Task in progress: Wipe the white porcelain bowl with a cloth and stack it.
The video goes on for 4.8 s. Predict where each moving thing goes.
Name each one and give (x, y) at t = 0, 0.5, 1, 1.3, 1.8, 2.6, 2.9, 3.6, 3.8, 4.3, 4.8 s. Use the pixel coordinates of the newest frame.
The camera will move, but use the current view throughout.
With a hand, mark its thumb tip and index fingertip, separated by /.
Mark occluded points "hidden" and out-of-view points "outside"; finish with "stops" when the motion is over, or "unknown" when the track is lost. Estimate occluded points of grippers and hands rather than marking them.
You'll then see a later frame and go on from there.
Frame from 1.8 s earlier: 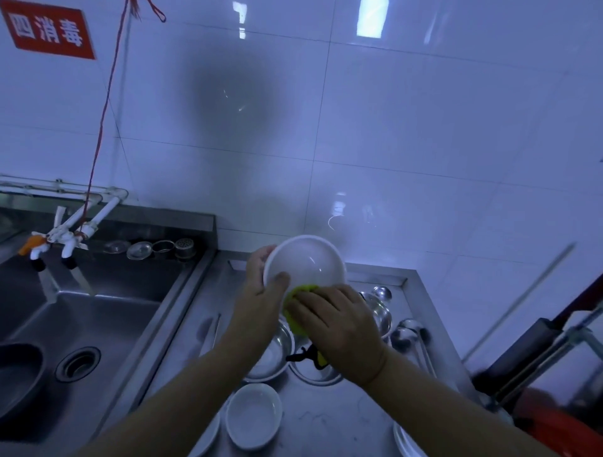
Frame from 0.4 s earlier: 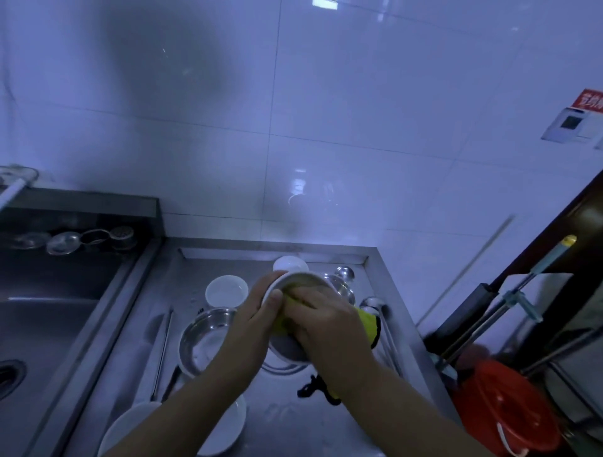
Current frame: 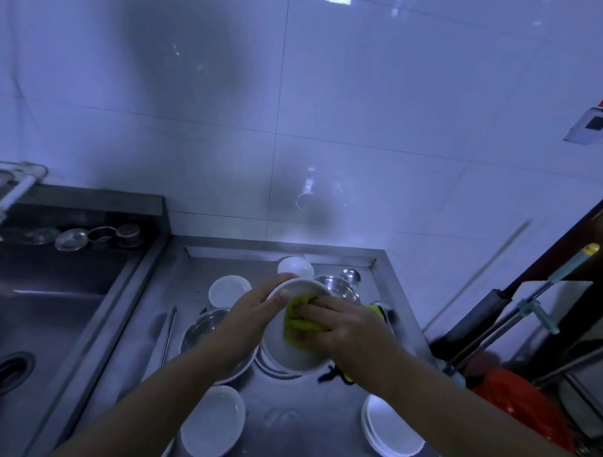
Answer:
yellow-green cloth: (303, 320) (346, 313) (399, 303) (411, 286) (436, 266) (438, 253) (443, 258) (440, 246) (456, 254) (443, 295) (462, 326)
white porcelain bowl: (296, 324) (345, 276) (379, 283) (382, 296) (416, 252) (404, 254) (406, 258) (404, 247) (405, 252) (416, 311) (400, 400)
left hand: (292, 291)/(311, 283) (326, 252)/(345, 244) (370, 296)/(382, 266) (384, 309)/(385, 304) (425, 278)/(434, 267) (408, 267)/(408, 252) (404, 265)/(406, 253) (413, 250)/(422, 246) (413, 257)/(413, 248) (411, 315)/(423, 307) outside/(415, 452)
right hand: (303, 335)/(292, 329) (335, 341)/(326, 299) (399, 310)/(388, 300) (414, 304)/(401, 276) (439, 283)/(419, 262) (439, 243)/(430, 225) (448, 259)/(433, 251) (439, 262)/(428, 242) (455, 265)/(451, 245) (441, 260)/(431, 252) (465, 293)/(456, 284)

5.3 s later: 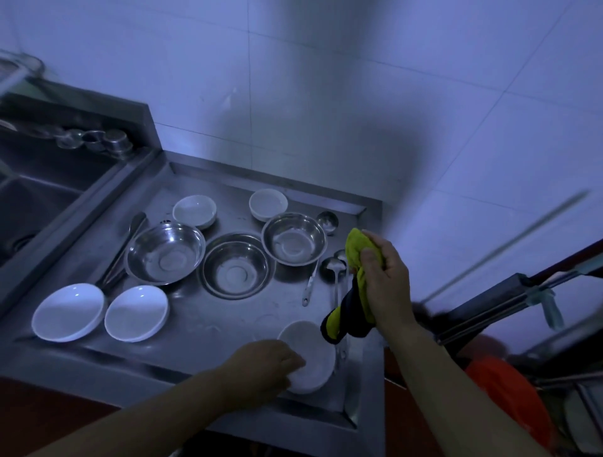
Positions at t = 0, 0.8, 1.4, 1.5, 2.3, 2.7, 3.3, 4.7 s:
yellow-green cloth: (354, 285) (147, 241) (161, 275) (163, 277) (103, 265) (3, 167) outside (19, 186)
white porcelain bowl: (305, 356) (273, 347) stops
white porcelain bowl: (137, 313) (137, 313) (137, 313) (134, 316) (50, 214) (11, 196) outside (29, 170)
left hand: (292, 385)/(307, 365) (134, 224)/(128, 205) (102, 303)/(94, 300) (109, 296)/(102, 303) (38, 237)/(25, 203) outside outside outside/(37, 121)
right hand: (364, 249)/(361, 234) (159, 225)/(155, 210) (178, 258)/(177, 245) (179, 260)/(180, 249) (118, 242)/(117, 233) (0, 170)/(11, 164) outside (36, 197)/(0, 183)

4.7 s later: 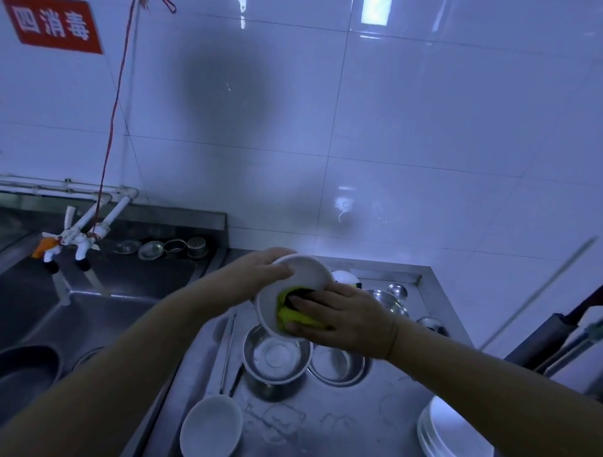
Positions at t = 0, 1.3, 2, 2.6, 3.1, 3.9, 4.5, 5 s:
yellow-green cloth: (296, 309) (293, 277) (288, 312) (326, 305) (349, 236) (342, 226) (305, 228) (293, 218)
white porcelain bowl: (293, 295) (289, 291) (280, 299) (305, 285) (338, 256) (341, 252) (280, 223) (268, 223)
left hand: (293, 268)/(307, 258) (274, 263)/(291, 252) (282, 265)/(294, 259) (280, 314)/(291, 306) (333, 265)/(342, 258) (334, 253)/(342, 246) (260, 227)/(273, 219) (254, 223)/(261, 216)
right hand: (302, 316)/(290, 309) (304, 300)/(288, 271) (295, 319)/(282, 312) (328, 301)/(310, 277) (348, 260)/(344, 234) (344, 232)/(332, 220) (308, 239)/(301, 226) (299, 216)/(291, 203)

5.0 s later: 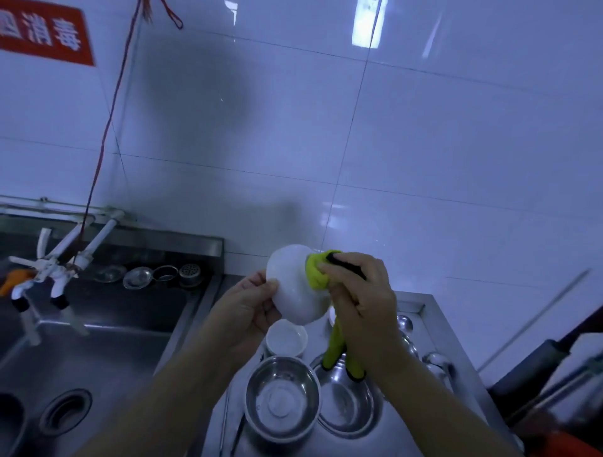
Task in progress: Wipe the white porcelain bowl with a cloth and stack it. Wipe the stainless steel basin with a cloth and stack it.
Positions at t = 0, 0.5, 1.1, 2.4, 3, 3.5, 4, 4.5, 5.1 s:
yellow-green cloth: (327, 278) (320, 282) (371, 333) outside (483, 431) (372, 415) (329, 411) (280, 403) (226, 325)
white porcelain bowl: (298, 284) (296, 277) (341, 310) outside outside stops
stainless steel basin: (282, 399) (282, 399) (282, 399) (282, 399) (282, 399) (283, 398) (258, 366) (234, 346) (239, 291)
left hand: (279, 279)/(289, 273) (292, 276)/(308, 270) (306, 305)/(323, 293) outside (325, 416)/(326, 394) (263, 414)/(259, 411) (217, 373)/(217, 370) (187, 357)/(195, 322) (185, 305)/(196, 303)
right hand: (334, 275)/(324, 259) (313, 304)/(304, 279) (376, 281)/(363, 264) outside (497, 394)/(486, 376) (384, 377)/(373, 360) (342, 371)/(332, 358) (292, 358)/(292, 358) (190, 374)/(193, 322)

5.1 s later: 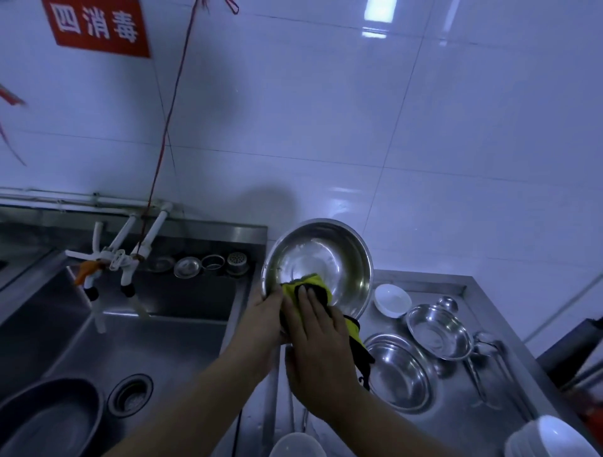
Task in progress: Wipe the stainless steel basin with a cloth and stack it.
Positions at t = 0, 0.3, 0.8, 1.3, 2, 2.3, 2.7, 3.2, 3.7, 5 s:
yellow-green cloth: (318, 302) (330, 295) (317, 269) (330, 249) (337, 249) (339, 268) (343, 247) (340, 273) (333, 281) (422, 255)
stainless steel basin: (318, 271) (320, 282) (325, 243) (335, 223) (334, 225) (330, 243) (338, 240) (335, 254) (338, 254) (409, 266)
left hand: (280, 283)/(288, 282) (285, 301)/(299, 274) (297, 274)/(302, 239) (321, 263)/(319, 232) (318, 250)/(317, 226) (299, 239)/(315, 230) (311, 226)/(319, 201) (305, 228)/(321, 216) (303, 225)/(318, 222) (376, 243)/(418, 262)
right hand: (290, 347)/(287, 299) (338, 317)/(317, 305) (313, 284)/(304, 270) (332, 264)/(322, 257) (341, 260)/(323, 254) (335, 291)/(331, 268) (335, 271)/(343, 229) (343, 297)/(338, 289) (332, 300)/(324, 289) (418, 288)/(405, 273)

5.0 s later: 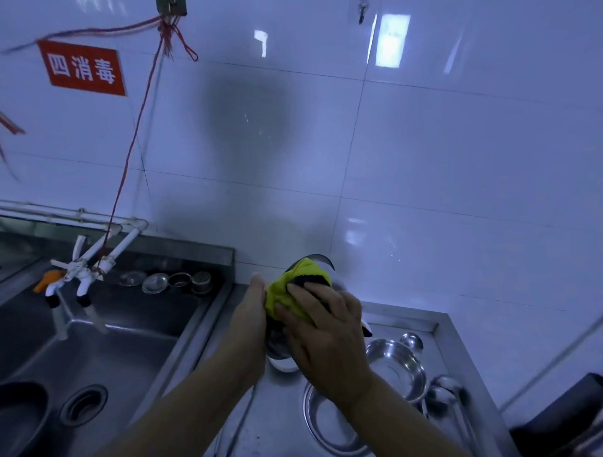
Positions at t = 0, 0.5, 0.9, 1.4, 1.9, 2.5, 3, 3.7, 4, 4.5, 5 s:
yellow-green cloth: (297, 285) (333, 320) (335, 265) (327, 296) (306, 271) (330, 295) (346, 308) (301, 322) (304, 354) (308, 369) (313, 372)
stainless steel basin: (303, 297) (293, 285) (298, 290) (294, 279) (297, 277) (292, 274) (299, 303) (234, 270) (254, 294) (257, 309) (258, 310)
left hand: (258, 271)/(301, 293) (251, 262)/(273, 264) (260, 274)/(283, 278) (251, 258)/(275, 262) (261, 266)/(297, 272) (259, 280)/(282, 274) (265, 285)/(279, 285) (224, 269)/(220, 273) (250, 304)/(256, 302) (232, 350)/(241, 338) (265, 341)/(259, 346)
right hand: (284, 319)/(277, 303) (338, 286)/(343, 264) (324, 281)/(323, 255) (337, 312)/(315, 308) (302, 293)/(286, 279) (333, 309)/(309, 301) (346, 276)/(332, 258) (306, 303)/(295, 288) (312, 333)/(302, 316) (316, 351)/(310, 333) (323, 354)/(316, 335)

